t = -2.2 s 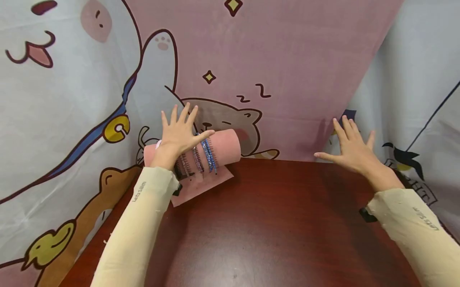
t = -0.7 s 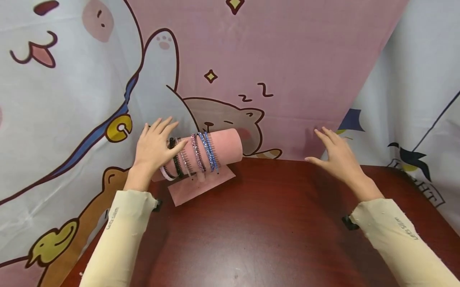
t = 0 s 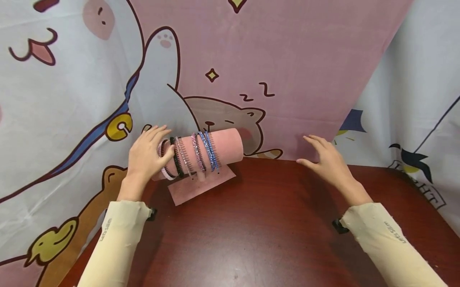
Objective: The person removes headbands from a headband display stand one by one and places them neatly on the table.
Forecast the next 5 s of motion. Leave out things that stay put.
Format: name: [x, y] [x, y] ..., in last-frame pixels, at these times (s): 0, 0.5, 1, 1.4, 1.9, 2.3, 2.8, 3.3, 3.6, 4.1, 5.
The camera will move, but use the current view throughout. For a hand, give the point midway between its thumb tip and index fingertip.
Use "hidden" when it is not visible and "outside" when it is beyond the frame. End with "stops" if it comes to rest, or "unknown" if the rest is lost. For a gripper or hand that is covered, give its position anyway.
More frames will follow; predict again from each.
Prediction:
thin blue beaded headband: [213, 147] [213, 147] [213, 147] [213, 147] [213, 147] [213, 147] [213, 147] [214, 145] [214, 145] [224, 140] [235, 127]
left hand: [175, 138] [165, 142] [155, 144] [155, 148] [155, 148] [155, 149] [156, 153] stops
right hand: [307, 150] [297, 153] [284, 157] [270, 161] [252, 163] [239, 170] [229, 169] [225, 168] [224, 169] [233, 163] [248, 152]

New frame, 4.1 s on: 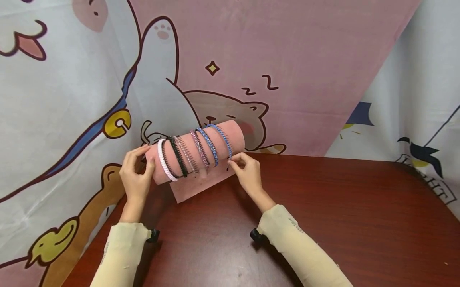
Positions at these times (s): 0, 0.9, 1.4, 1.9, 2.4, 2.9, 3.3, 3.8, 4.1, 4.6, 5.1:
thin blue beaded headband: [224, 137] [236, 123] [253, 124] [258, 133] [262, 137] [265, 140] [266, 142] [266, 147] [266, 150] stops
right hand: [235, 161] [250, 148] [266, 151] [275, 159] [282, 163] [285, 165] [287, 167] [287, 168] stops

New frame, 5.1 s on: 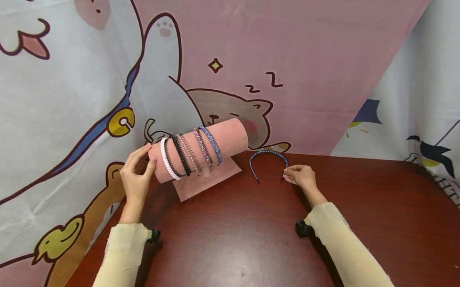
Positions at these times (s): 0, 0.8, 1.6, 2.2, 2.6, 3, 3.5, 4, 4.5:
right hand: [291, 170] [294, 169] [292, 167] [286, 165] [282, 166] [276, 166] [268, 168] [260, 170] [252, 171]

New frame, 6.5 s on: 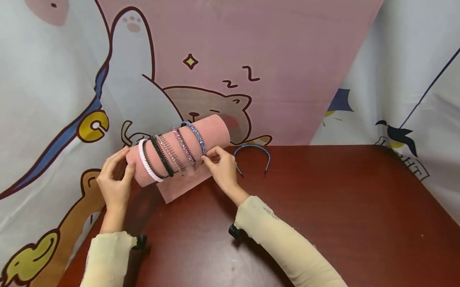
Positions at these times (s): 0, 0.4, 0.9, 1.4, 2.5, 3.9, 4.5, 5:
black headband with blue glitter: [197, 134] [208, 125] [215, 118] [227, 112] [264, 119] [289, 135] [288, 143] [288, 145]
right hand: [209, 156] [221, 147] [230, 138] [245, 133] [286, 143] [311, 158] [310, 163] [310, 162]

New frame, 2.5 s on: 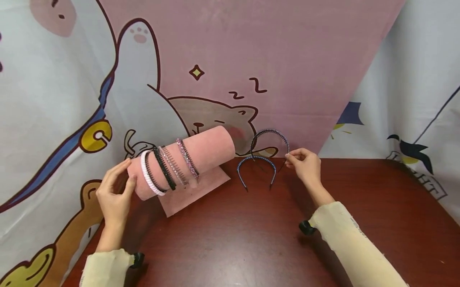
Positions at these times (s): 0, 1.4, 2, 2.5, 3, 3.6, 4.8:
black headband with blue glitter: [271, 130] [296, 148] [295, 156] stops
right hand: [293, 155] [320, 171] [318, 176] [318, 175] [320, 174] [307, 167] [254, 172]

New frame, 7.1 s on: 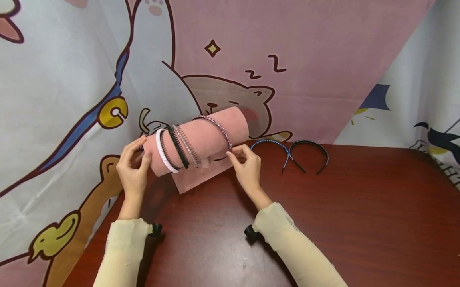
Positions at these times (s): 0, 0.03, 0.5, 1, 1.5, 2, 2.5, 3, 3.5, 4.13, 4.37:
black headband with pink glitter: [218, 124] [218, 124] [230, 114] [236, 109] [247, 106] [260, 108] [272, 111] [284, 113] [298, 119] [323, 126] [333, 128]
right hand: [234, 152] [234, 151] [246, 145] [254, 141] [261, 138] [276, 136] [291, 138] [306, 140] [323, 143] [349, 148] [358, 149]

